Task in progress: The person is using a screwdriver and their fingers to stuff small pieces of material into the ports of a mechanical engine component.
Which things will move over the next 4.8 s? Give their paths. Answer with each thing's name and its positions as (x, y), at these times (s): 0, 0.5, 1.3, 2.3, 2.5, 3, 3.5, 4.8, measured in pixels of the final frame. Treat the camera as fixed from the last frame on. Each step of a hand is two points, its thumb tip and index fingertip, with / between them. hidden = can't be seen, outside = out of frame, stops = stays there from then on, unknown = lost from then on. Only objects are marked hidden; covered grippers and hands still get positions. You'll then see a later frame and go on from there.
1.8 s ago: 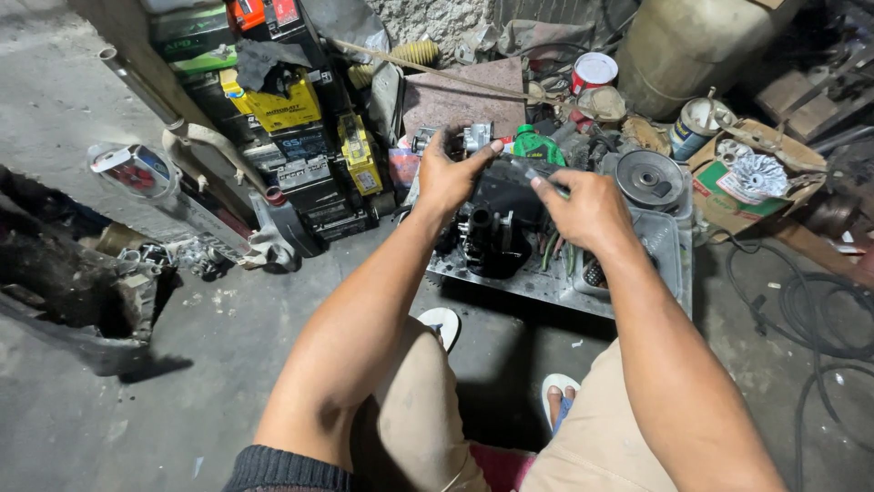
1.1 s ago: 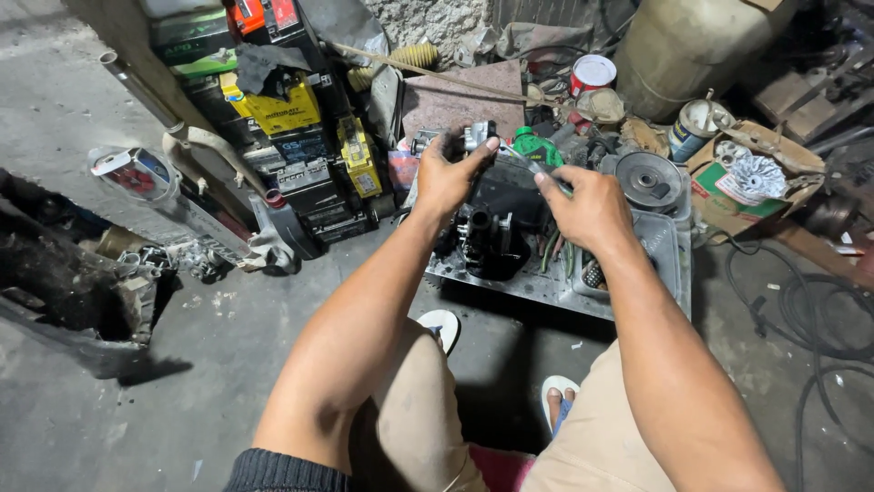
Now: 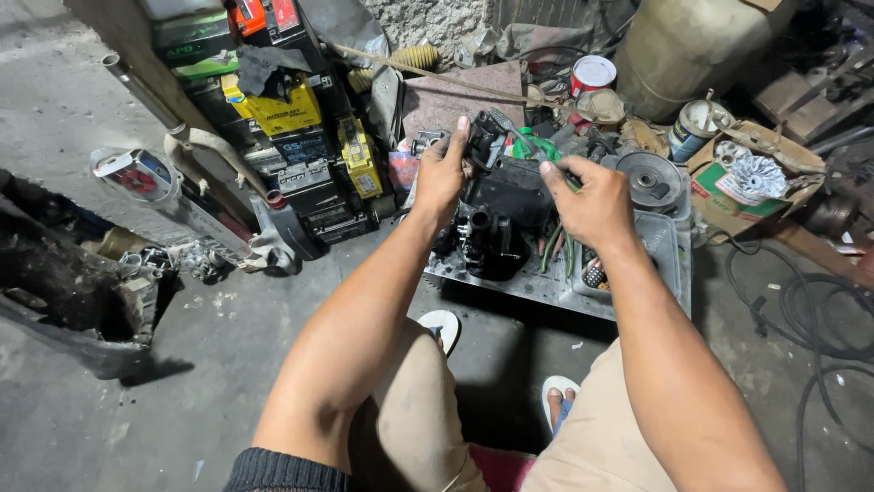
gray metal carburetor float bowl: (483, 139) (485, 140) (482, 139) (469, 131) (469, 131) (470, 133) (467, 133) (465, 127)
gray and green toothbrush: (535, 150) (536, 153) (539, 151) (535, 160) (528, 167) (534, 163) (535, 159) (526, 165)
left hand: (466, 126)/(475, 143) (468, 125)/(478, 141) (470, 120)/(473, 139) (454, 116)/(460, 132) (455, 119)/(458, 134) (466, 118)/(461, 117) (451, 127)/(449, 124) (460, 123)/(445, 108)

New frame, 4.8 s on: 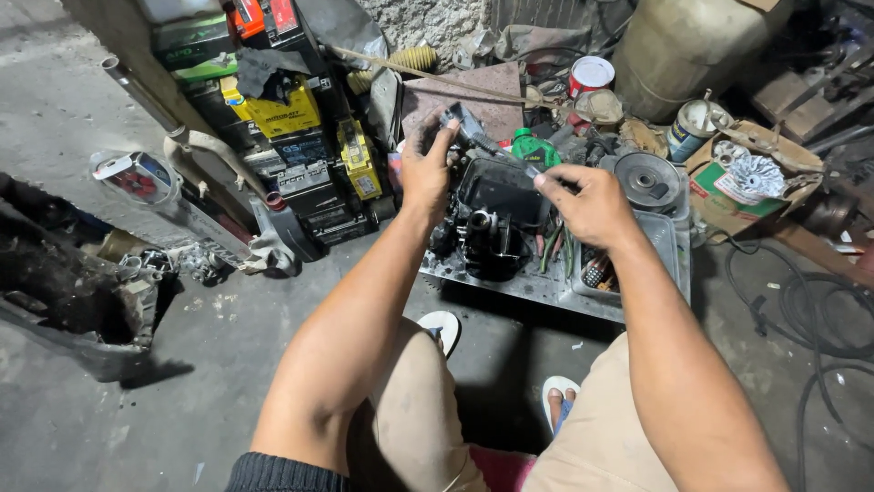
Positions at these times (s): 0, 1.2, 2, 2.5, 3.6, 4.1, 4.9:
gray metal carburetor float bowl: (463, 128) (469, 125) (504, 144) (494, 138) (485, 138) (500, 150) (516, 169)
gray and green toothbrush: (524, 165) (527, 161) (518, 144) (530, 135) (530, 144) (542, 135) (542, 124)
left hand: (458, 124)/(443, 110) (460, 130)/(446, 107) (500, 144)/(486, 120) (496, 144)/(478, 121) (476, 122)/(474, 125) (496, 131)/(482, 140) (524, 155)/(502, 152)
right hand: (544, 178)/(542, 179) (546, 175)/(543, 176) (520, 177)/(523, 151) (534, 163)/(537, 146) (544, 162)/(545, 156) (552, 158)/(557, 150) (546, 164)/(551, 155)

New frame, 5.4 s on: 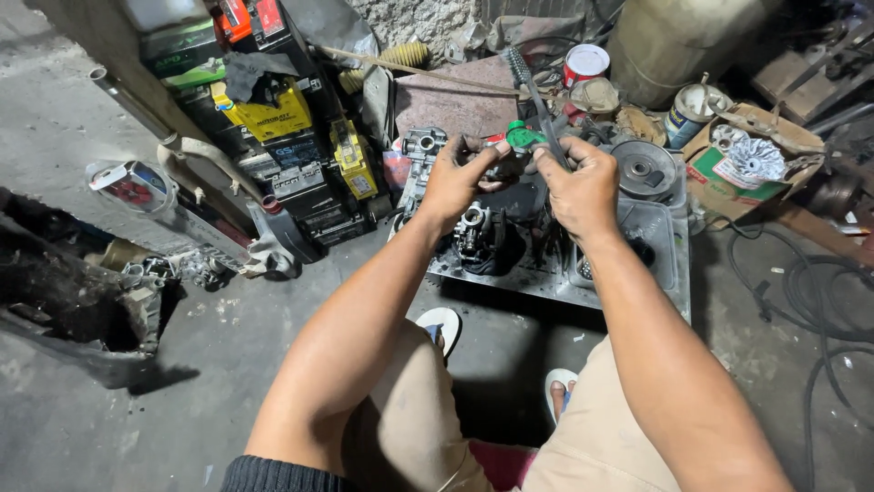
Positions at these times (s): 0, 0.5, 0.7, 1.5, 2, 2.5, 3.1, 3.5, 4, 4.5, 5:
gray metal carburetor float bowl: (509, 161) (505, 166) (510, 163) (470, 128) (465, 122) (453, 117) (457, 118) (457, 119) (472, 125) stops
gray and green toothbrush: (538, 107) (532, 110) (544, 104) (528, 143) (527, 147) (524, 146) (520, 148) (511, 160) (511, 161) (517, 151) (514, 144)
left hand: (510, 143)/(493, 148) (515, 151)/(493, 152) (512, 146)/(494, 148) (480, 145)/(445, 105) (473, 142)/(432, 101) (469, 134)/(426, 100) (470, 138)/(430, 98) (466, 146)/(428, 102) (484, 156)/(447, 105) (492, 155)/(459, 102) (490, 155)/(459, 102)
right hand: (537, 151)/(537, 151) (540, 157)/(537, 156) (544, 156)/(538, 149) (544, 156)/(547, 158) (544, 165)/(548, 162) (541, 167)/(545, 164) (540, 167)/(542, 165) (526, 177)/(532, 174) (526, 176)/(532, 172) (534, 168)/(536, 164) (532, 165)/(535, 163)

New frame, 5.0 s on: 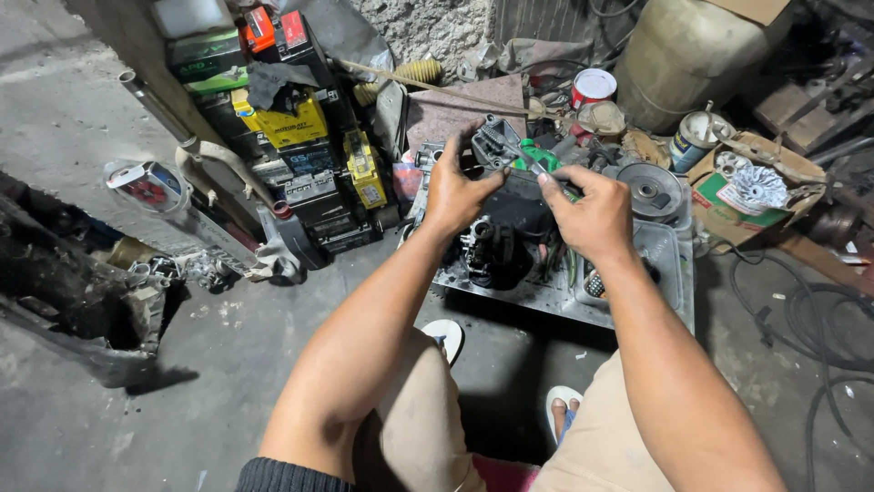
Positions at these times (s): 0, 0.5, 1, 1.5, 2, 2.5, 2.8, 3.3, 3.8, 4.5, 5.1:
gray metal carburetor float bowl: (496, 142) (496, 145) (494, 143) (472, 134) (470, 134) (484, 139) (496, 143) (499, 146) (495, 142) (473, 135) (475, 135)
gray and green toothbrush: (530, 161) (538, 160) (546, 154) (540, 160) (533, 171) (527, 177) (529, 173) (542, 157) (550, 153) (542, 164) (529, 175)
left hand: (506, 171)/(478, 119) (507, 172)/(477, 123) (505, 171)/(475, 120) (485, 155)/(446, 115) (483, 157)/(444, 117) (490, 169)/(458, 124) (509, 172)/(478, 122) (511, 174)/(482, 124) (504, 168)/(474, 116) (489, 156)/(448, 115) (479, 167)/(448, 126)
right hand: (547, 182)/(550, 180) (553, 179)/(556, 178) (560, 174)/(563, 174) (562, 182)/(567, 181) (553, 191)/(560, 187) (542, 191)/(548, 190) (540, 185)/(547, 182) (555, 175)/(563, 172) (565, 173)/(570, 172) (561, 183)/(568, 182) (545, 195)/(554, 194)

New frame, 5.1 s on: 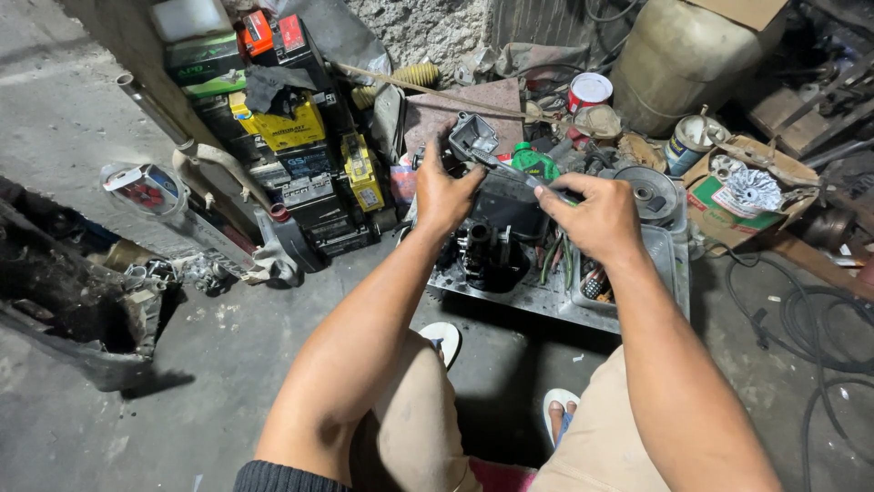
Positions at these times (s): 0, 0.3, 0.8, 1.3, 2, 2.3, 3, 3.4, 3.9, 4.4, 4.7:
gray metal carburetor float bowl: (472, 138) (482, 142) (497, 148) (498, 148) (480, 140) (474, 137) (475, 138) (471, 135) (471, 135) (483, 140) (491, 141)
gray and green toothbrush: (526, 178) (524, 179) (531, 168) (534, 164) (543, 159) (545, 158) (546, 157) (530, 172) (530, 173) (524, 177) (527, 167)
left hand: (477, 170)/(445, 130) (494, 173)/(460, 128) (509, 177)/(480, 130) (503, 180)/(476, 133) (490, 166)/(458, 122) (486, 163)/(452, 119) (484, 167)/(447, 129) (483, 159)/(445, 115) (481, 160)/(444, 115) (491, 167)/(457, 120) (501, 177)/(470, 129)
right hand: (541, 198)/(550, 196) (538, 195)/(547, 192) (545, 182)/(550, 182) (549, 181)/(556, 179) (559, 180)/(566, 177) (560, 180)/(566, 178) (562, 177)/(567, 176) (549, 190)/(554, 190) (546, 195)/(553, 193) (535, 191)/(542, 189) (539, 184)/(545, 185)

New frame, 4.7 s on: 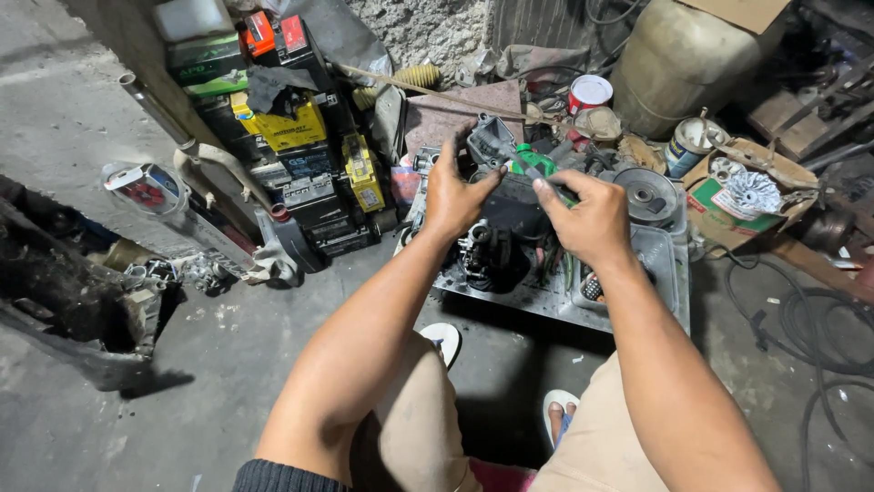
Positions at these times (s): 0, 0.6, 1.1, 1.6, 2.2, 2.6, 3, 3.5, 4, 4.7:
gray metal carburetor float bowl: (492, 142) (494, 143) (496, 145) (495, 145) (472, 138) (471, 136) (471, 135) (474, 136) (476, 138) (489, 143)
gray and green toothbrush: (527, 168) (538, 158) (538, 160) (543, 157) (536, 166) (535, 170) (530, 176) stops
left hand: (502, 178)/(471, 130) (504, 177)/(475, 126) (508, 180)/(479, 128) (506, 178)/(478, 128) (486, 160)/(447, 119) (487, 158)/(445, 119) (482, 159)/(443, 120) (488, 162)/(450, 118) (483, 167)/(449, 126) (500, 176)/(468, 129)

